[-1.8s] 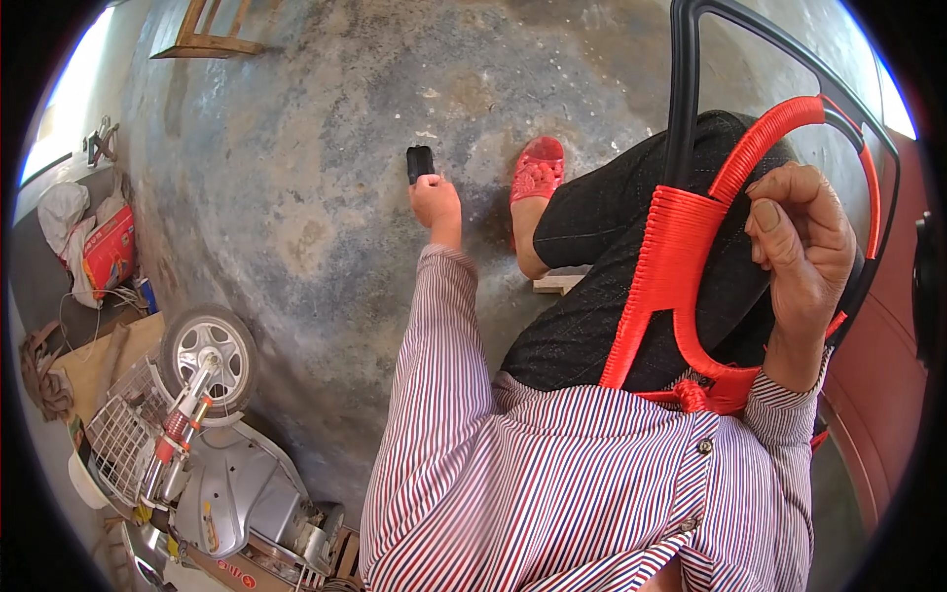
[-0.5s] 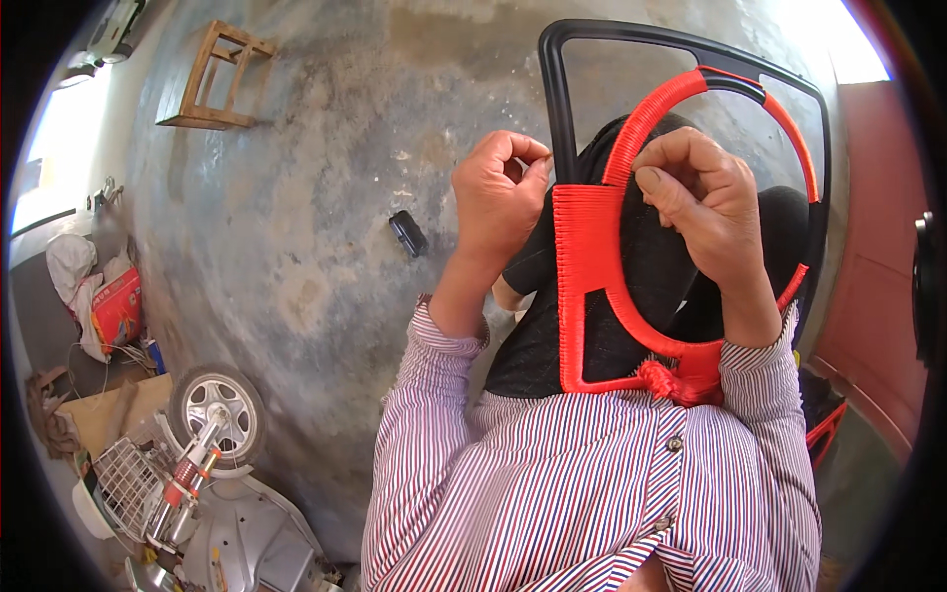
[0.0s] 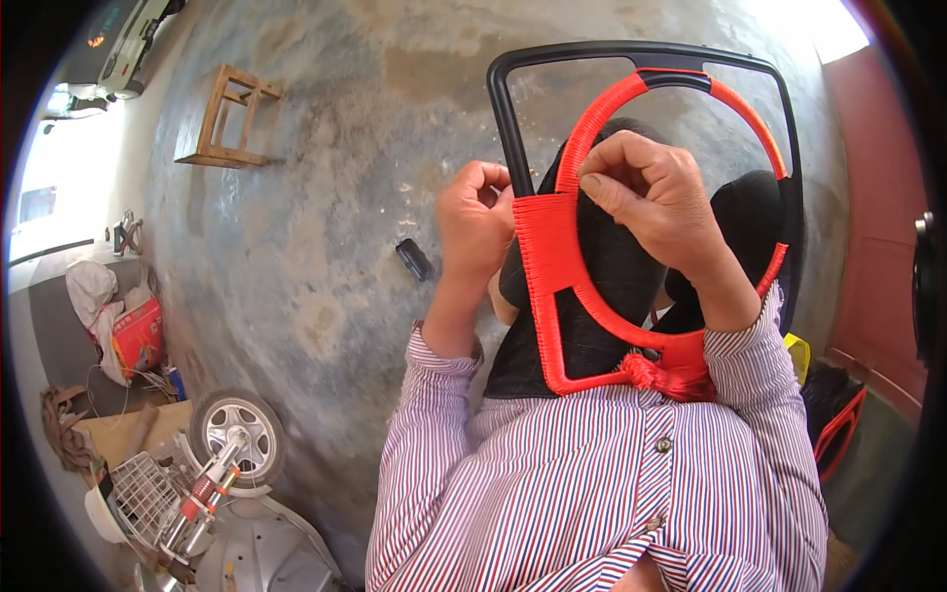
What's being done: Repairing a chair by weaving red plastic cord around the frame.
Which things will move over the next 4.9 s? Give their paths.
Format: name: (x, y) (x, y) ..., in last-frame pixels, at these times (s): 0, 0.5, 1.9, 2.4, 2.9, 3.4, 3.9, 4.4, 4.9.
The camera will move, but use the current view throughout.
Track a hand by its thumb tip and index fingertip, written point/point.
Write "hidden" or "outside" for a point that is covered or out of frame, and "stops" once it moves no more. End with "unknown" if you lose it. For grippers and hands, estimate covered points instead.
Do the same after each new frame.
black chair frame wrapped with red cord: (654, 215) (651, 208) (676, 206) (674, 199) (654, 199) (659, 197) (652, 190) (656, 199) (638, 205)
curved metal needle with thread: (497, 189) (541, 162) (688, 8) outside hidden hidden (642, 8) (437, 83) hidden
left hand: (525, 186)/(513, 182) (535, 165)/(527, 165) (667, 1)/outside outside unknown
right hand: (590, 182)/(595, 177) (586, 190)/(591, 184) (578, 198)/(577, 189) (569, 198)/(570, 191) (559, 199)/(560, 190) (560, 201)/(561, 191) (559, 197)/(555, 189) (571, 188)/(567, 179) (599, 160)/(598, 158)

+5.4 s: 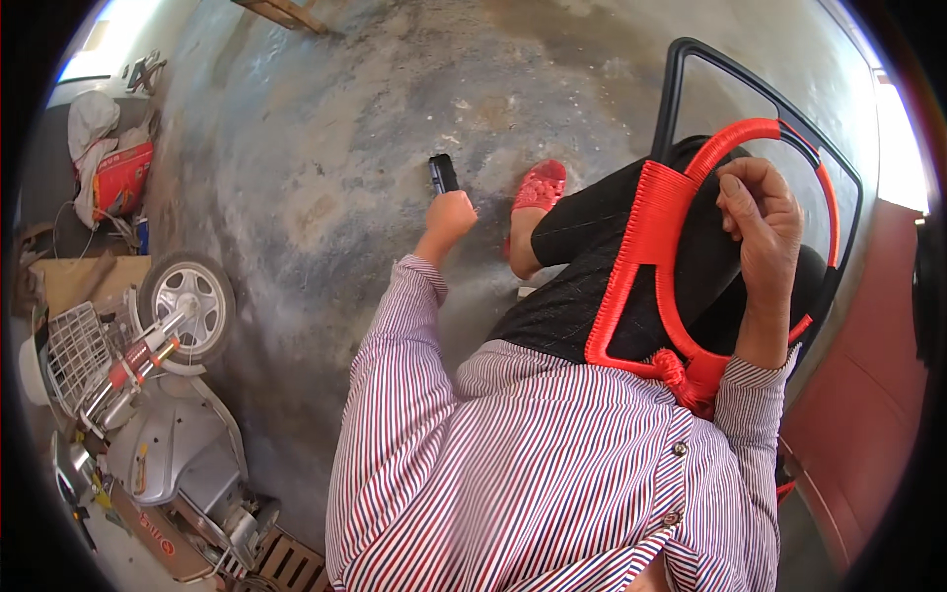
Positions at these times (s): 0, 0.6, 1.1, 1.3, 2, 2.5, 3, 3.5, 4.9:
black chair frame wrapped with red cord: (732, 229) (732, 224) (739, 228) (739, 229) (720, 217) (691, 164) (667, 134) (654, 122) (653, 114)
curved metal needle with thread: hidden (474, 217) (478, 205) (482, 198) (360, 91) (277, 32) (286, 25) (283, 40) (291, 34)
left hand: (474, 207)/(465, 210) (472, 216)/(465, 222) (475, 206)/(471, 210) (478, 199)/(472, 204) (361, 100)/(360, 112) (279, 36)/(278, 40) (286, 29)/(285, 34) (284, 44)/(282, 47) (291, 37)/(290, 39)
right hand: (728, 180)/(724, 173) (724, 183)/(723, 179) (714, 183)/(717, 186) (715, 183)/(718, 186) (708, 185)/(711, 189) (659, 158)/(669, 161) (634, 141)/(647, 142) (622, 140)/(639, 140) (612, 135)/(628, 131)

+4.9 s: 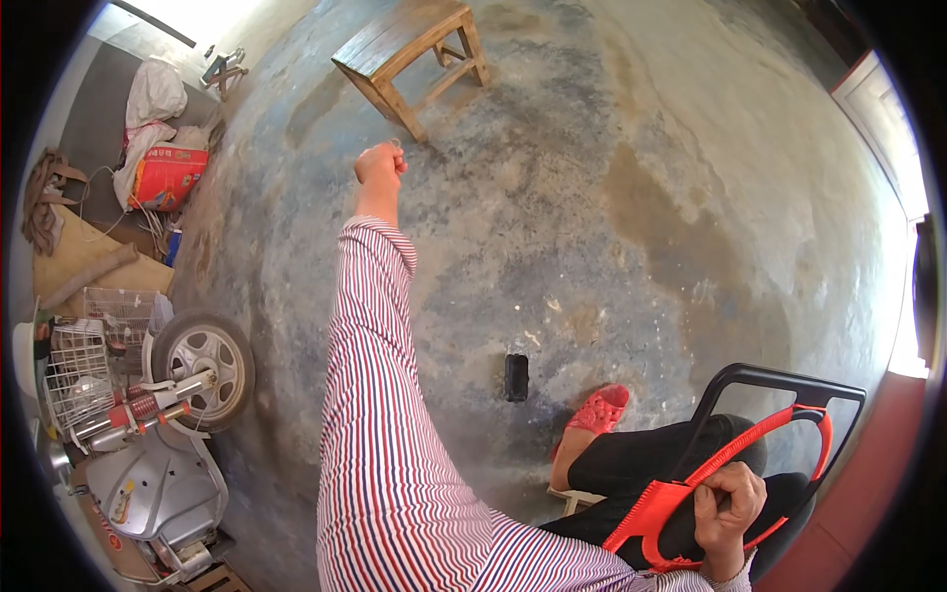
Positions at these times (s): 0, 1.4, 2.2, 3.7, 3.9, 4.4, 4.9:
black chair frame wrapped with red cord: (732, 478) (743, 513) (744, 512) (738, 516) stops
curved metal needle with thread: (397, 142) (520, 370) hidden (538, 370) (529, 377) (528, 423) (505, 404)
left hand: (396, 147)/(393, 148) (520, 370)/(514, 374) (565, 404)/(564, 403) (533, 373)/(529, 373) (529, 379)/(526, 379) (527, 427)/(524, 424) (505, 413)/(501, 411)
right hand: (699, 484)/(711, 485) (730, 518)/(738, 521) stops

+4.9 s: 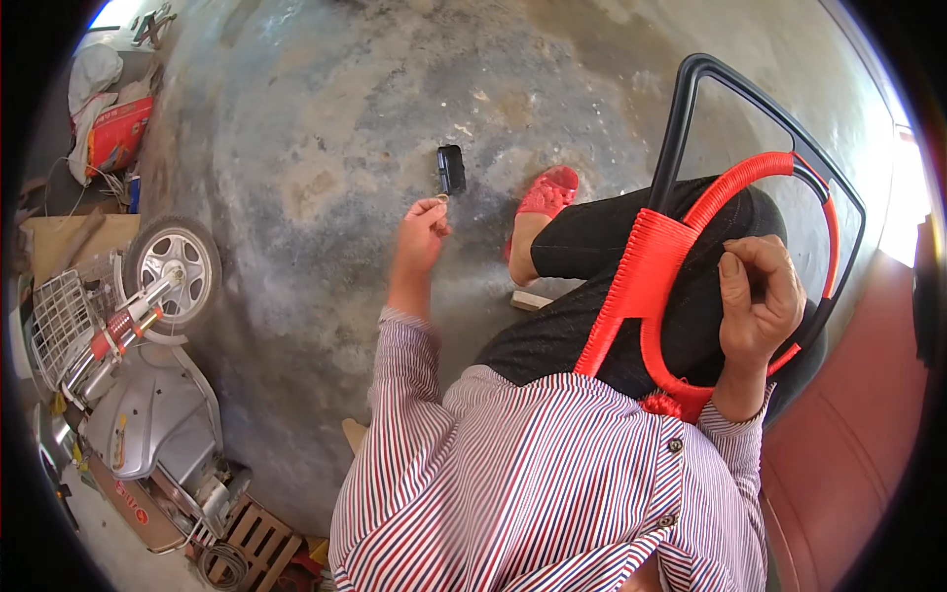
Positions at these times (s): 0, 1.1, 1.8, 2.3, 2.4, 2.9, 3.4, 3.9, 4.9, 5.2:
black chair frame wrapped with red cord: (729, 252) (727, 252) (726, 253) (744, 263) (751, 263) (717, 233) (690, 194) (703, 182) (726, 218) (720, 196)
curved metal needle with thread: (442, 197) (466, 203) (446, 208) hidden hidden hidden hidden hidden hidden (472, 160)
left hand: (444, 206)/(439, 205) (467, 208)/(462, 207) (447, 207)/(445, 202) (489, 191)/(490, 188) (495, 188)/(496, 184) (500, 159)/(501, 156) (516, 139)/(516, 135) (535, 129)/(534, 125) (479, 160)/(476, 155) (471, 167)/(465, 166)
right hand: (728, 251)/(737, 250) (729, 247)/(739, 246) (726, 249)/(736, 248) (713, 254)/(724, 253) (710, 252)/(722, 252) (651, 240)/(662, 231) (627, 212)/(635, 194) (637, 203)/(646, 190) (655, 283)/(671, 274) (707, 272)/(719, 267)

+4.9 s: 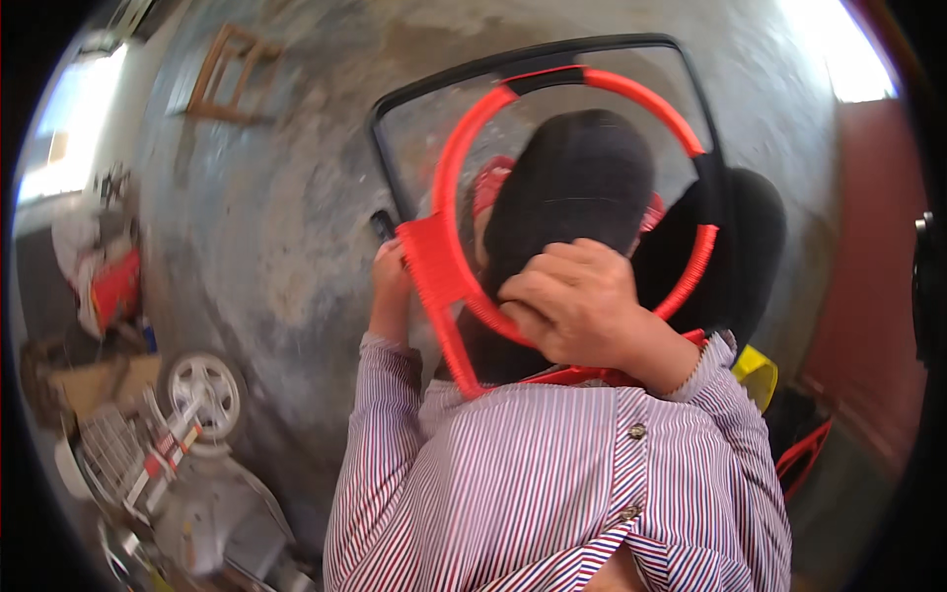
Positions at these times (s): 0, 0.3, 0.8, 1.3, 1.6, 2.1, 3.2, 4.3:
black chair frame wrapped with red cord: (562, 215) (546, 200) (533, 194) (533, 191) (533, 192) (528, 198) (529, 202) (537, 202)
black smartphone: (383, 226) (383, 226) (383, 226) (390, 222) (394, 225) (394, 225) (406, 231) (408, 230)
curved metal needle with thread: hidden (413, 241) (418, 225) (419, 225) (434, 243) (437, 241) (416, 244) (426, 239)
left hand: (414, 242)/(411, 238) (414, 247)/(410, 249) (417, 227)/(414, 232) (420, 229)/(416, 231) (432, 252)/(430, 253) (435, 247)/(431, 250) (416, 248)/(412, 251) (424, 242)/(423, 245)
right hand: (522, 305)/(525, 294) (567, 271)/(569, 263) (547, 267)/(549, 261) stops

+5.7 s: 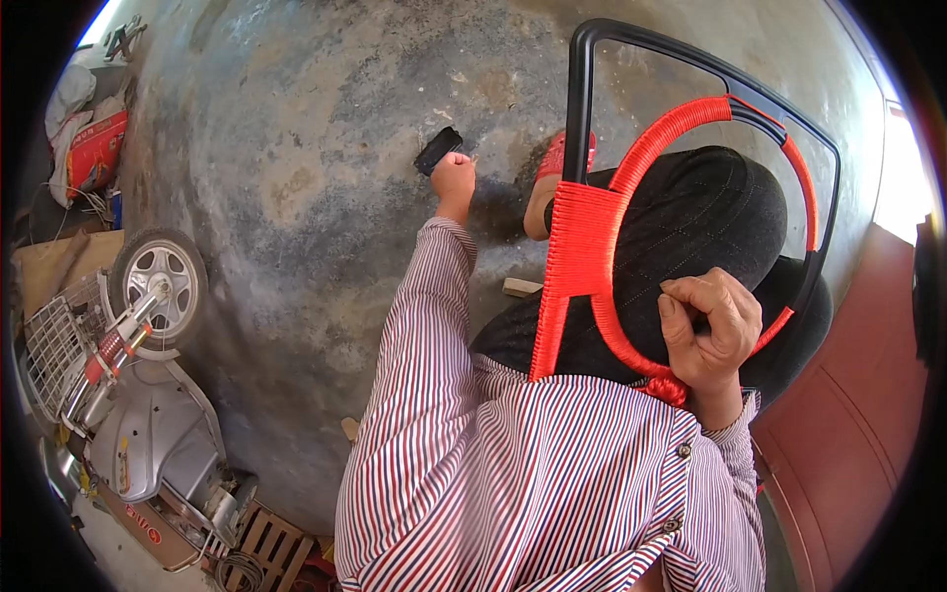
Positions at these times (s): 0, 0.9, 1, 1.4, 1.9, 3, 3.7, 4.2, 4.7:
curved metal needle with thread: (473, 158) (457, 170) (457, 170) (455, 172) (458, 169) stops
left hand: (470, 161)/(466, 165) (453, 171)/(451, 171) (453, 172)/(451, 171) (452, 173)/(450, 172) (455, 171)/(452, 172) (455, 165)/(453, 169) stops

